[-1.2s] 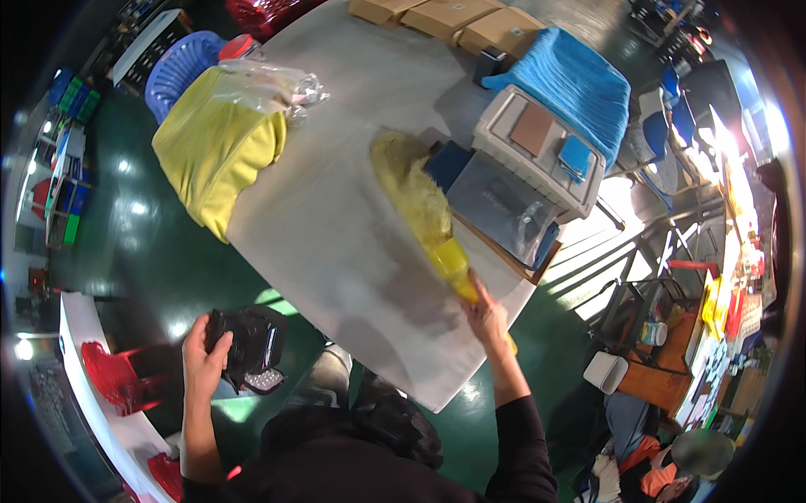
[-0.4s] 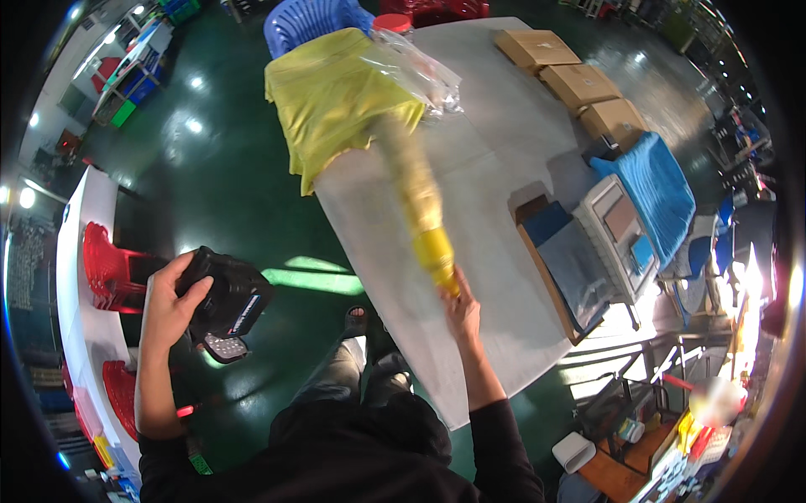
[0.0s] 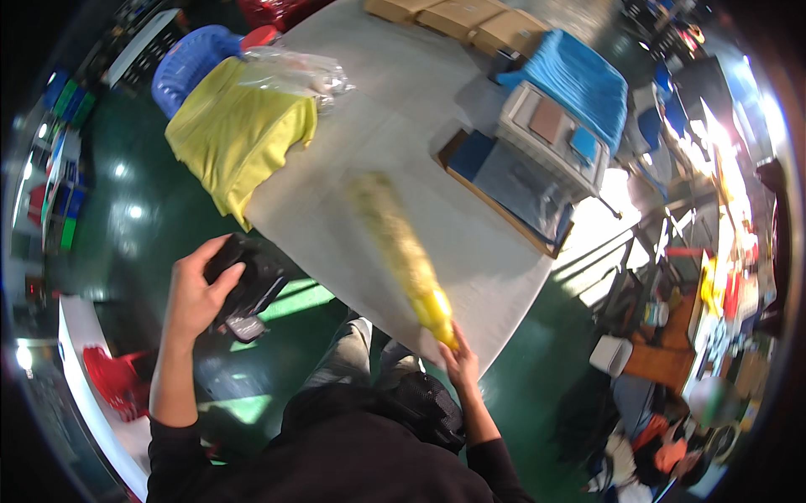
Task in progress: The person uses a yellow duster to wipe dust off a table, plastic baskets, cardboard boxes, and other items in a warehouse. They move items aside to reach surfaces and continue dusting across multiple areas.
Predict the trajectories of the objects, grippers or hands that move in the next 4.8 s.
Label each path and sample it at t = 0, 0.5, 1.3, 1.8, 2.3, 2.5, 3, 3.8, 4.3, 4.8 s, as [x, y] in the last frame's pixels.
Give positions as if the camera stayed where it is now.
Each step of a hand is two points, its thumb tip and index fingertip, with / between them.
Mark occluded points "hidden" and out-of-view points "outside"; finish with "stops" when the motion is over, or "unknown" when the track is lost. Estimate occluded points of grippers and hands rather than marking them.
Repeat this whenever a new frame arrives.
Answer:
yellow duster with sliding sleeve: [413, 270] [495, 446] [521, 416] [398, 327] [245, 399] [176, 469] outside outside hidden hidden
black boxy device: [248, 284] [441, 226] [500, 235] stops
left hand: [239, 267]/[236, 240] [481, 230]/[478, 214] [541, 245]/[537, 228] [405, 184]/[406, 171] [253, 411]/[272, 405] [215, 438]/[221, 418] outside outside outside unknown
right hand: [439, 344]/[455, 321] [456, 467]/[466, 469] [470, 467]/[491, 460] [445, 371]/[451, 344] [318, 381]/[300, 350] [238, 436]/[211, 417] outside outside outside outside

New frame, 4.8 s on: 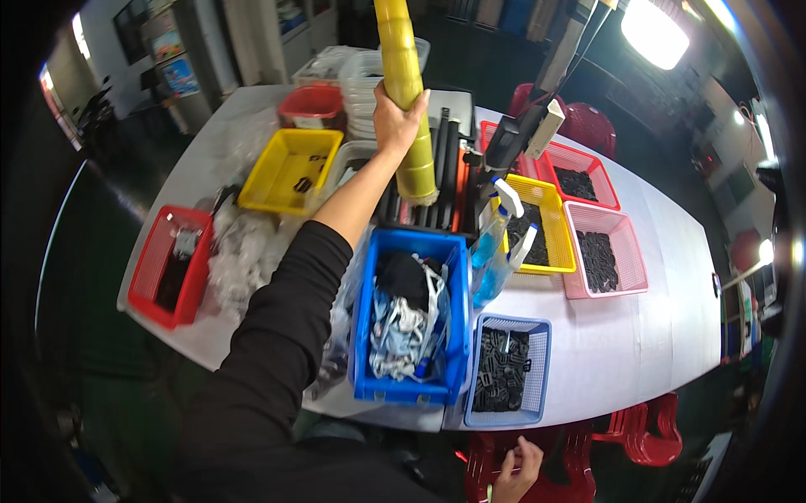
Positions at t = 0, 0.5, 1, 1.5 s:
yellow duster with sliding sleeve: [403, 78] [426, 141] [433, 145] outside
left hand: [431, 94]/[391, 83] [436, 158]/[411, 151] [446, 145]/[435, 121] outside
right hand: [511, 453]/[520, 440] [449, 445]/[456, 431] outside outside

